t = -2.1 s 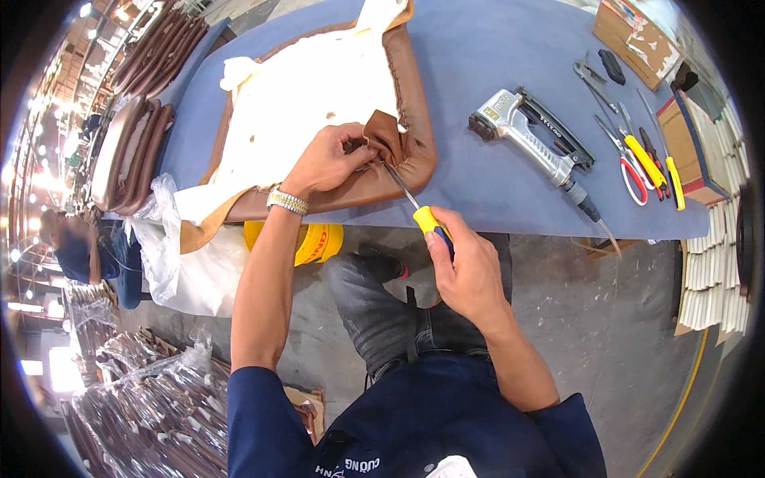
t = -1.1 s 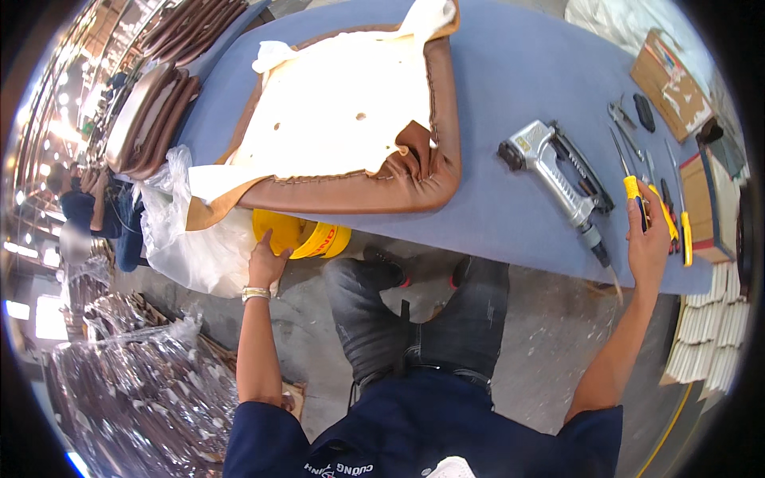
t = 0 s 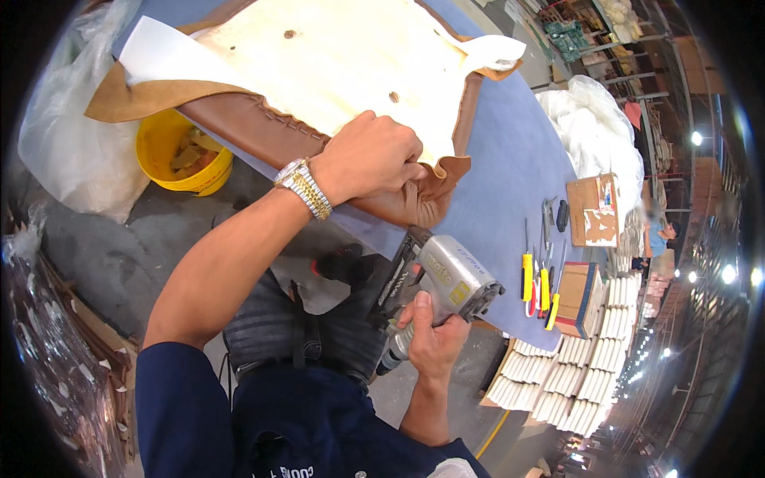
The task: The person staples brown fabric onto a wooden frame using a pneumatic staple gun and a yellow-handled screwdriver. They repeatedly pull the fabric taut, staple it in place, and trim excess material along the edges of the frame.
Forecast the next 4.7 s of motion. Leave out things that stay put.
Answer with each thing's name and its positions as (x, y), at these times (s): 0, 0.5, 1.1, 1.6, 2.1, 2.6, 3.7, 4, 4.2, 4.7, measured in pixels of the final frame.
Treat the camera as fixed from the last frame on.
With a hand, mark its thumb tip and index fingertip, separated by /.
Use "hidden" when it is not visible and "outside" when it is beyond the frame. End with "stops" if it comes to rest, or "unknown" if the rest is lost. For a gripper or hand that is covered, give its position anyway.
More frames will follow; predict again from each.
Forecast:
wooden seat frame with brown upholstery: (341, 78) (338, 81) (335, 85) (338, 93) (334, 101) (346, 94) (341, 93) (343, 105) (341, 92) (327, 61)
pneumatic staple gun: (436, 287) (432, 262) (428, 313) (423, 281) (418, 267) (432, 308) (422, 282) (425, 286) (450, 289) (498, 231)
left hand: (416, 174)/(398, 164) (422, 189)/(400, 183) (404, 186)/(382, 166) (399, 189)/(379, 176) (398, 192)/(377, 180) (409, 205)/(386, 169) (407, 211)/(385, 188) (406, 213)/(388, 193) (392, 208)/(377, 182) (276, 136)/(283, 102)
right hand: (419, 293)/(430, 269) (419, 265)/(421, 249) (410, 321)/(421, 291) (396, 297)/(417, 267) (395, 275)/(397, 260) (404, 318)/(416, 287) (394, 301)/(411, 270) (391, 306)/(400, 284) (430, 305)/(443, 283) (503, 251)/(514, 233)

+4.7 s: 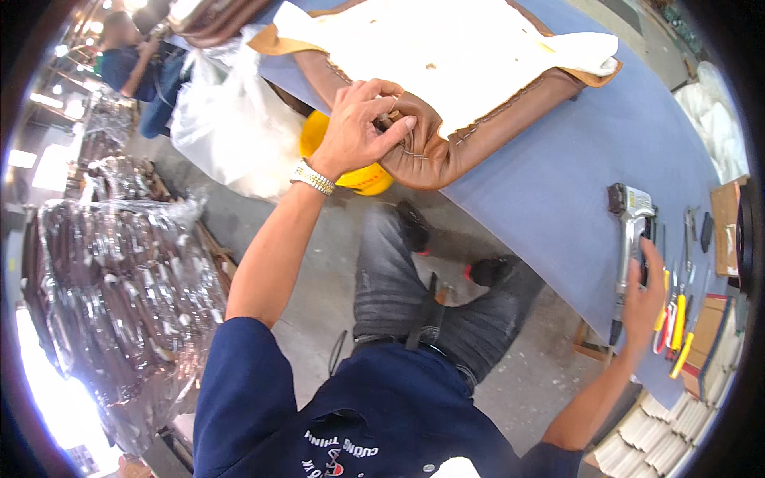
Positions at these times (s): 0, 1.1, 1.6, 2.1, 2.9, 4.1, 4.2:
wooden seat frame with brown upholstery: (433, 62) (447, 61) (442, 70) (437, 81) (438, 45) (438, 63) (449, 60)
screwdriver with yellow and blue handle: (665, 287) (486, 234) (483, 212) (486, 233) (465, 228) (670, 310) (669, 303)
left hand: (408, 127)/(409, 100) (409, 141)/(395, 147) (411, 150)/(398, 155) (416, 164)/(402, 167) (439, 151)/(425, 139) (313, 78)/(297, 76) (373, 67)/(335, 57)
right hand: (641, 265)/(654, 245) (497, 284)/(496, 237) (506, 260)/(495, 205) (490, 257)/(493, 224) (487, 230)/(453, 219) (663, 325)/(674, 308) (668, 312)/(680, 299)

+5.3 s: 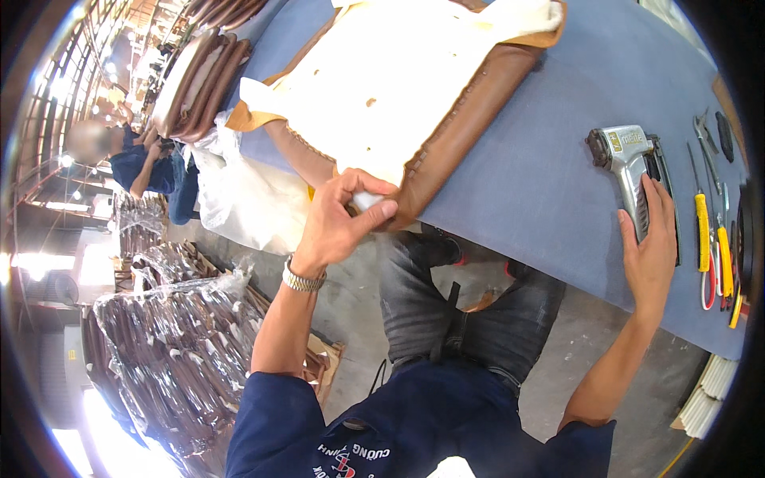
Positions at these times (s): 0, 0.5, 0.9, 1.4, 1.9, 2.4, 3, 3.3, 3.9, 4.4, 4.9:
wooden seat frame with brown upholstery: (388, 84) (385, 101) (384, 100) (392, 84) (392, 89) (399, 86) (406, 84) (409, 84) (415, 86) (381, 90) (366, 97)
pneumatic staple gun: (636, 182) (640, 173) (605, 262) (451, 258) (461, 247) (437, 232) (447, 257) (438, 245) (433, 224) (454, 255) (472, 304)
left hand: (394, 207)/(384, 194) (407, 216)/(394, 207) (407, 201)/(392, 189) (397, 166)/(390, 169) (390, 166)/(384, 173) (396, 165)/(392, 166) (407, 162)/(400, 159) (404, 162)/(400, 159) (401, 167)/(394, 169) (374, 180)/(375, 175) (386, 212)/(366, 193)
right hand: (631, 212)/(649, 178) (643, 207)/(657, 170) (597, 277)/(618, 240) (455, 279)/(469, 246) (454, 274)/(460, 246) (448, 255)/(448, 226) (452, 276)/(456, 242) (450, 268)/(442, 242) (446, 254)/(450, 220) (462, 272)/(461, 247) (465, 327)/(473, 309)

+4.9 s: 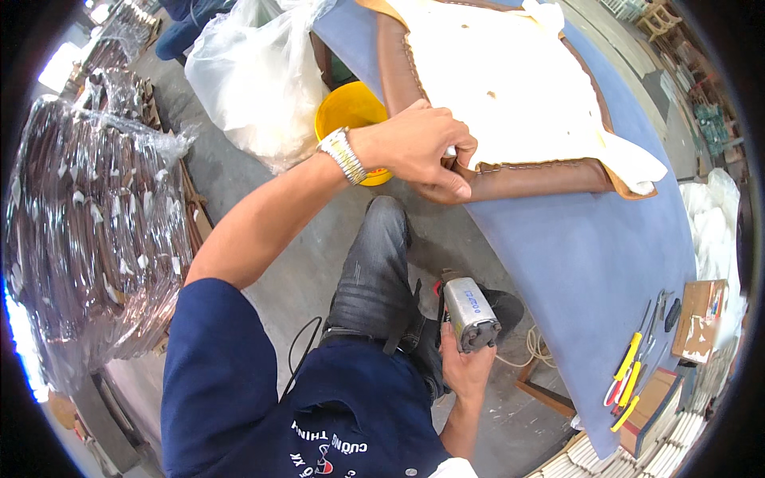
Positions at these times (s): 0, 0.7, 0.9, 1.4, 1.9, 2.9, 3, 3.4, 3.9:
wooden seat frame with brown upholstery: (502, 93) (496, 102) stops
pneumatic staple gun: (466, 315) (473, 278) (477, 275) (493, 268) (499, 268) (484, 265) (485, 263) (492, 241) (492, 279)
left hand: (468, 199)/(452, 166) (477, 174)/(454, 160) (477, 175)/(458, 161) (474, 171)/(457, 166) (464, 168)/(452, 162) (466, 173)/(445, 166) (466, 176)/(446, 167) (458, 168)/(442, 158) (465, 175)/(442, 163)
right hand: (442, 331)/(453, 318) (437, 283)/(461, 259) (433, 281)/(454, 259) (454, 275)/(470, 249) (455, 287)/(470, 271) (440, 279)/(464, 251) (442, 275)/(470, 246) (454, 271)/(470, 246) (466, 288)/(485, 261)

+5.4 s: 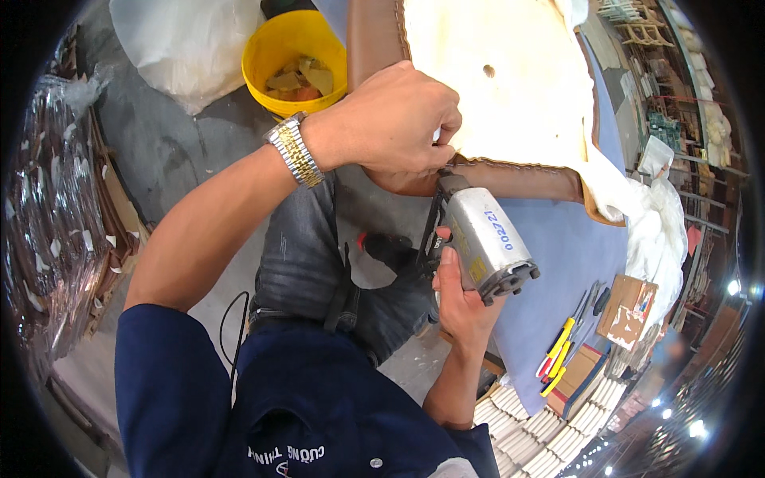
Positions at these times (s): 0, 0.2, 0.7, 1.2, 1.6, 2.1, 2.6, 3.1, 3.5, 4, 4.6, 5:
wooden seat frame with brown upholstery: (488, 78) (484, 83) (494, 72) (497, 67) (482, 84) (578, 220) (561, 181) (539, 158) (542, 161) (549, 168) (541, 167) (540, 162)
pneumatic staple gun: (476, 241) (475, 242) (496, 250) (576, 287) (580, 299) (582, 305) stops
screwdriver with yellow and blue handle: (567, 329) (567, 329) (567, 329) (567, 329) (567, 329) (566, 327) (581, 377) (562, 318) (577, 339) (570, 336) (573, 393) (568, 316)
left hand: (445, 151)/(424, 139) (442, 153)/(420, 143) (430, 84)/(420, 82) (372, 139)/(367, 111) (332, 136)/(345, 97) (472, 317)/(518, 301) (547, 273)/(536, 253) (552, 274)/(535, 256) (555, 275)/(540, 257) (557, 262)/(541, 243) (561, 255)/(543, 235) (562, 251)/(541, 230)
right hand: (446, 255)/(467, 225) (434, 265)/(448, 242) (461, 261)/(466, 252) (559, 294)/(578, 285) (563, 291)/(573, 281) (567, 323)/(572, 321) (579, 367)/(578, 360) (574, 336)/(581, 322) (576, 354)/(584, 339) (563, 322)/(570, 313) (558, 363)/(571, 340) (557, 309)/(562, 300)

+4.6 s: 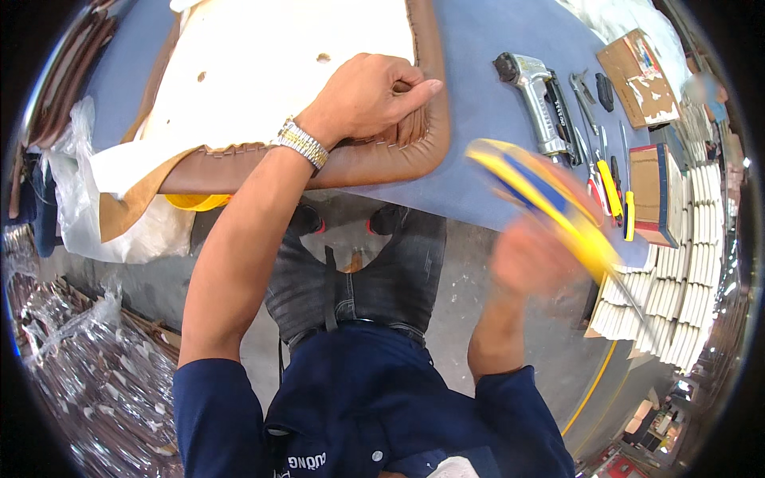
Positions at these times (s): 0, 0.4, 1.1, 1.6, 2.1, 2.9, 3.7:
wooden seat frame with brown upholstery: (287, 69) (285, 68) (249, 131) (259, 126) (306, 93) (219, 91) (185, 113)
screwdriver with yellow and blue handle: (574, 233) (484, 137) (525, 70) (512, 89) stops
left hand: (434, 88)/(409, 92) (428, 83)/(399, 91) (223, 246)/(210, 269) (199, 261)/(224, 234) (180, 167)/(155, 137) (299, 255)/(286, 232) (305, 242)/(290, 213)
right hand: (519, 205)/(523, 158) (475, 141)/(483, 125) (505, 67)/(520, 73) (524, 95)/(542, 81) (500, 120)/(491, 109) (390, 16)/outside (366, 169)/(368, 60)

